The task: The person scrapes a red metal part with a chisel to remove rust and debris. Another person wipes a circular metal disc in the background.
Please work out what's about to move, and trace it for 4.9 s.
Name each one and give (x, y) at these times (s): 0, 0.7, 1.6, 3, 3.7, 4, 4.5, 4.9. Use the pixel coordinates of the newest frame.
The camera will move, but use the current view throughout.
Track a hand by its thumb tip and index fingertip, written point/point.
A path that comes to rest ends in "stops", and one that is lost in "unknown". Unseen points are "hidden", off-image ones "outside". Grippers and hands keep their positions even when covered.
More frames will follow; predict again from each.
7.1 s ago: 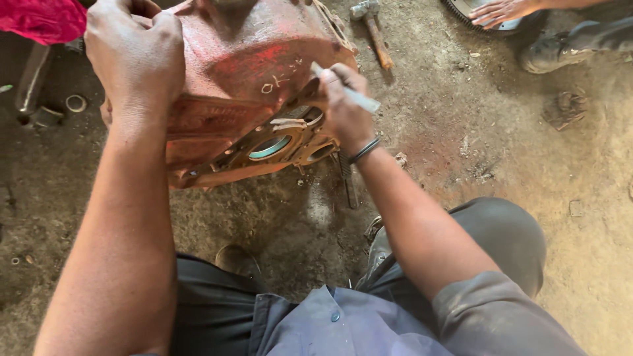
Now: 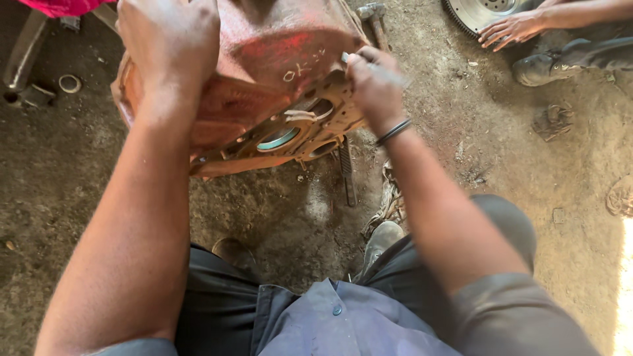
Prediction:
red cast metal housing: (249, 77) (266, 64) (269, 62) (267, 65) (274, 61) stops
thin flat steel chisel: (375, 70) (396, 66) (384, 68) (391, 78) (403, 82) (399, 77) (395, 80) (386, 81)
left hand: outside/(188, 2) (201, 24)/outside (207, 18)/outside (204, 7)/outside (209, 5)/outside (205, 6)/outside outside outside
right hand: (358, 47)/(355, 63) (362, 65)/(367, 71) (360, 63)/(359, 69) (365, 68)/(368, 77) (382, 73)/(383, 81) (374, 71)/(375, 80) (377, 62)/(372, 75) (365, 54)/(358, 67)

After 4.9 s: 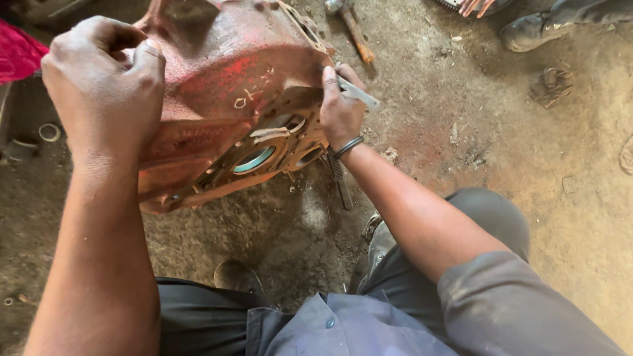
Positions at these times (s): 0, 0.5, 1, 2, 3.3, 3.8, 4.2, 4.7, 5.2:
red cast metal housing: (218, 99) (218, 102) (209, 104) (208, 102) (201, 104) stops
thin flat steel chisel: (353, 90) (353, 83) (347, 81) (356, 82) (342, 75) (349, 82) (351, 82) (357, 81) (333, 81)
left hand: (137, 53)/(140, 39) (137, 61)/(140, 45) (132, 59)/(133, 42) (131, 62)/(137, 43) (124, 63)/(133, 47) stops
right hand: (327, 66)/(322, 80) (332, 66)/(329, 76) (330, 68)/(326, 81) (333, 65)/(328, 75) (326, 64)/(320, 75) (328, 66)/(322, 78) (327, 65)/(322, 76) (330, 65)/(325, 75) (315, 64)/(309, 74)

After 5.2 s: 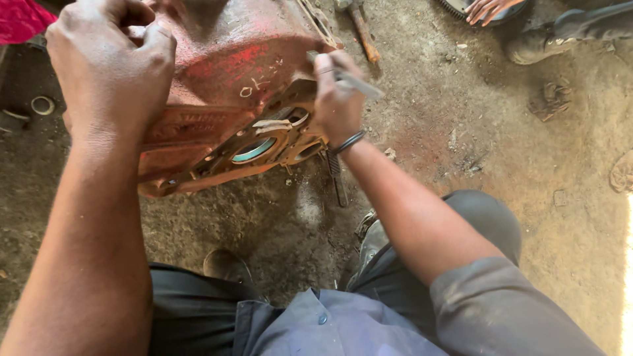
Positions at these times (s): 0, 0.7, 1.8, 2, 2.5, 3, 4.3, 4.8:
red cast metal housing: (216, 88) (217, 91) (216, 84) (216, 84) (217, 86) (208, 95) (201, 84) (193, 84)
thin flat steel chisel: (345, 76) (362, 89) (329, 80) (355, 59) (344, 37) (321, 23) (276, 86) (271, 77)
left hand: (140, 38)/(150, 16) (144, 42)/(149, 27) (153, 34)/(149, 23) (153, 35)/(151, 24) (156, 51)/(121, 11) (160, 55)/(126, 19) (171, 74)/(146, 36) (175, 75)/(147, 39)
right hand: (328, 57)/(321, 67) (342, 67)/(336, 78) (313, 55)/(309, 62) (326, 44)/(324, 59) (306, 27)/(310, 39) (278, 21)/(281, 27) (253, 77)/(245, 64) (250, 56)/(237, 47)

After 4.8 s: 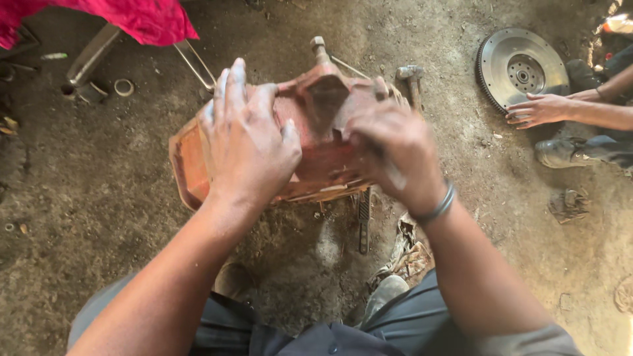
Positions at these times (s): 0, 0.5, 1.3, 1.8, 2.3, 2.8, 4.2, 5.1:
thin flat steel chisel: (370, 156) (371, 170) (380, 149) (374, 129) (366, 163) (348, 175) (375, 134) (348, 119)
left hand: (284, 126)/(271, 91) (283, 123)/(271, 89) (284, 120)/(271, 88) (284, 121)/(270, 88) (284, 121)/(270, 88) (282, 119)/(269, 87) (280, 117)/(270, 86) (283, 111)/(271, 81)
right hand: (357, 134)/(351, 125) (359, 144)/(349, 135) (363, 137)/(354, 131) (361, 131)/(353, 128) (364, 128)/(357, 130) (349, 145)/(340, 141) (357, 118)/(352, 112) (338, 102)/(340, 106)

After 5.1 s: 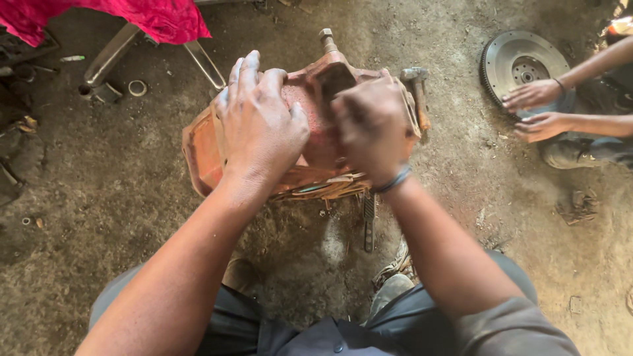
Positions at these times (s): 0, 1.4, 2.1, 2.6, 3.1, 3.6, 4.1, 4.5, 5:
thin flat steel chisel: (354, 115) (378, 84) (394, 83) (377, 82) (386, 72) (371, 76) (367, 83) (367, 96) (371, 94)
right hand: (345, 97)/(347, 101) (365, 81)/(366, 74) (364, 75)/(366, 71) (360, 78)/(361, 76) (360, 69)/(358, 69) (348, 72)/(352, 71) (351, 73)/(353, 71) (351, 76)/(348, 72) (353, 74)/(348, 69)

